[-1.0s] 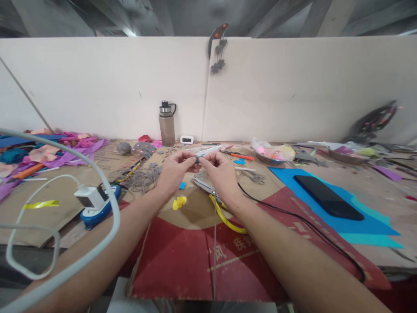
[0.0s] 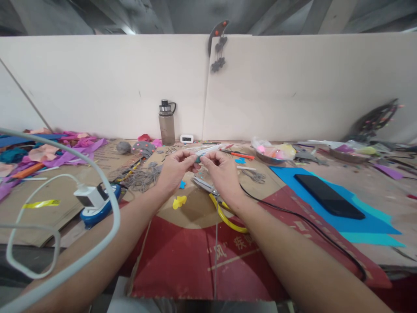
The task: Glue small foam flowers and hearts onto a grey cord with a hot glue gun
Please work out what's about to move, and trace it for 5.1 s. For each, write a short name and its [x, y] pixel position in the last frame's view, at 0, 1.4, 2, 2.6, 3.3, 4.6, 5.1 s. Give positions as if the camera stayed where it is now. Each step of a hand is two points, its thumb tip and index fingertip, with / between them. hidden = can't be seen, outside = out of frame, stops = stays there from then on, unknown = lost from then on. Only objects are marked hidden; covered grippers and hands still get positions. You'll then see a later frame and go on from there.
teal foam flower: [198, 160] [199, 160] [200, 161] [199, 164] [201, 163] [210, 157] [208, 158]
grey cord: [216, 239] [217, 235] [219, 235] [217, 233] [216, 232] [219, 227] [218, 228]
left hand: [198, 155]/[197, 158] [201, 156]/[197, 158] [200, 155]/[198, 160] [201, 158]/[199, 162] [187, 149]/[192, 157] [180, 152]/[175, 158] [176, 145]/[174, 161]
right hand: [202, 157]/[203, 163] [203, 157]/[205, 154] [205, 155]/[205, 160] [202, 158]/[206, 164] [204, 154]/[210, 163] [211, 154]/[222, 159] [209, 154]/[221, 160]

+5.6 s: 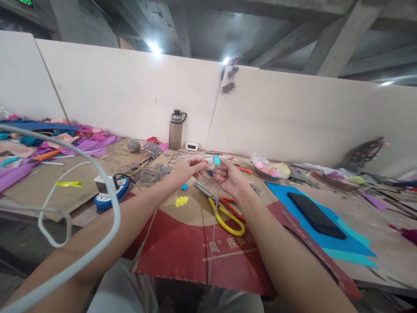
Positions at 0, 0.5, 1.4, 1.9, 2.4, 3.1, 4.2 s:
teal foam flower: [217, 161] [213, 164] [207, 167] [205, 168] [205, 168] [204, 168] [191, 152]
grey cord: [214, 226] [210, 227] [216, 229] [218, 231] [217, 233] [217, 234] [200, 225]
left hand: [208, 163]/[208, 164] [214, 168]/[213, 166] [204, 154]/[206, 165] [208, 170]/[207, 170] [205, 168]/[206, 169] [201, 165]/[203, 167] [189, 149]/[187, 150]
right hand: [218, 159]/[224, 165] [210, 162]/[210, 168] [211, 161]/[213, 167] [209, 166]/[209, 168] stops

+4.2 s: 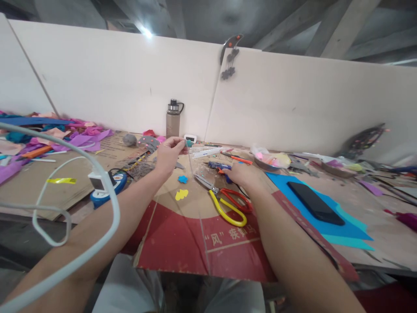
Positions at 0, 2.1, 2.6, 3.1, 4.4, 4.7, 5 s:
teal foam flower: [189, 143] [161, 140] [162, 139] [152, 136] [185, 145] [187, 146] [188, 147]
grey cord: [200, 217] [177, 212] [172, 216] [164, 211] [168, 205] stops
blue hot glue gun: [220, 168] [220, 168] [220, 168] [220, 168] [229, 150] [219, 147] [215, 149]
left hand: [186, 141]/[185, 142] [159, 138]/[158, 139] [159, 136]/[158, 138] [151, 134]/[150, 136] [183, 142]/[184, 144] [187, 144]/[185, 145] [188, 144]/[186, 145]

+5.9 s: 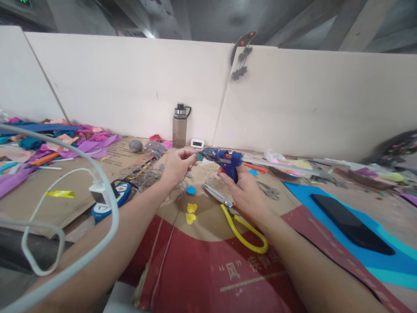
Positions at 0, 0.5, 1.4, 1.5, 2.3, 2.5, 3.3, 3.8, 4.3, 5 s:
blue hot glue gun: [226, 161] [226, 161] [227, 160] [227, 160] [227, 160] [229, 160] [229, 160] [228, 160] [230, 161] [233, 166]
right hand: [222, 172]/[220, 164] [222, 172]/[220, 164] [222, 172]/[221, 165] [222, 172]/[221, 165] [222, 172]/[221, 162] [223, 172]/[222, 163] [222, 172]/[221, 162] [223, 171]/[222, 161] [223, 171]/[221, 161] [228, 170]/[229, 172]

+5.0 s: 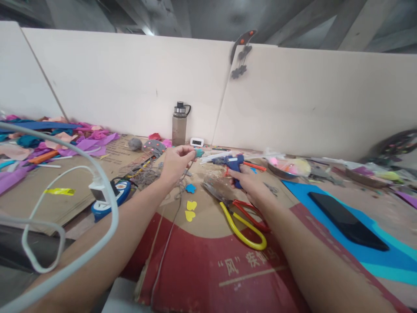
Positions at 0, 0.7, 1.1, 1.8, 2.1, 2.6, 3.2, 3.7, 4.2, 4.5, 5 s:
teal foam flower: [199, 153] [203, 160] [206, 158] [209, 160] [208, 162] stops
blue hot glue gun: [232, 164] [239, 175] hidden hidden hidden hidden hidden hidden hidden hidden hidden
left hand: [197, 152]/[196, 153] [200, 157]/[203, 157] [204, 158]/[204, 154] [208, 161]/[210, 159] [209, 159]/[209, 161] [210, 157]/[206, 159] [211, 158]/[208, 160] [212, 159]/[210, 160] [212, 158]/[212, 162] [214, 159]/[210, 163] [210, 159]/[205, 161]
right hand: [227, 168]/[228, 170] [202, 163]/[210, 159] [213, 158]/[212, 159] [215, 155]/[213, 161] [213, 157]/[212, 164] [211, 159]/[211, 165] [212, 160]/[213, 167] [213, 160]/[213, 167] [215, 160]/[215, 167] [214, 161]/[215, 168] [213, 162]/[213, 165]

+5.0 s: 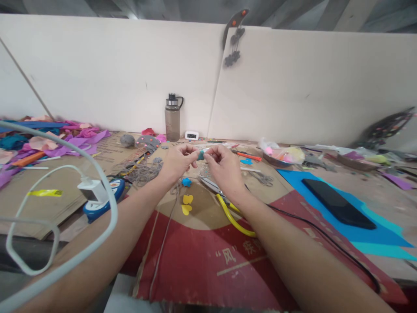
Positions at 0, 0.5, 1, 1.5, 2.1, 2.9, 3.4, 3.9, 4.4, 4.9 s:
teal foam flower: [201, 156] [203, 158] [203, 159] [202, 163] [203, 165] [203, 165] [204, 169] [201, 161] [200, 153] [207, 156]
left hand: [204, 151]/[199, 154] [206, 153]/[202, 156] [204, 157]/[201, 157] [202, 159]/[201, 161] [202, 162]/[201, 163] [206, 157]/[204, 164] [204, 167]/[206, 168] [199, 160]/[200, 160] [201, 150]/[200, 148] [205, 158]/[205, 158]
right hand: [207, 155]/[207, 157] [208, 152]/[207, 155] [207, 155]/[206, 157] [205, 156]/[209, 163] [207, 161]/[208, 165] [208, 160]/[210, 165] [207, 164]/[206, 167] [207, 159]/[209, 162] [207, 158]/[208, 163] [213, 152]/[212, 157]

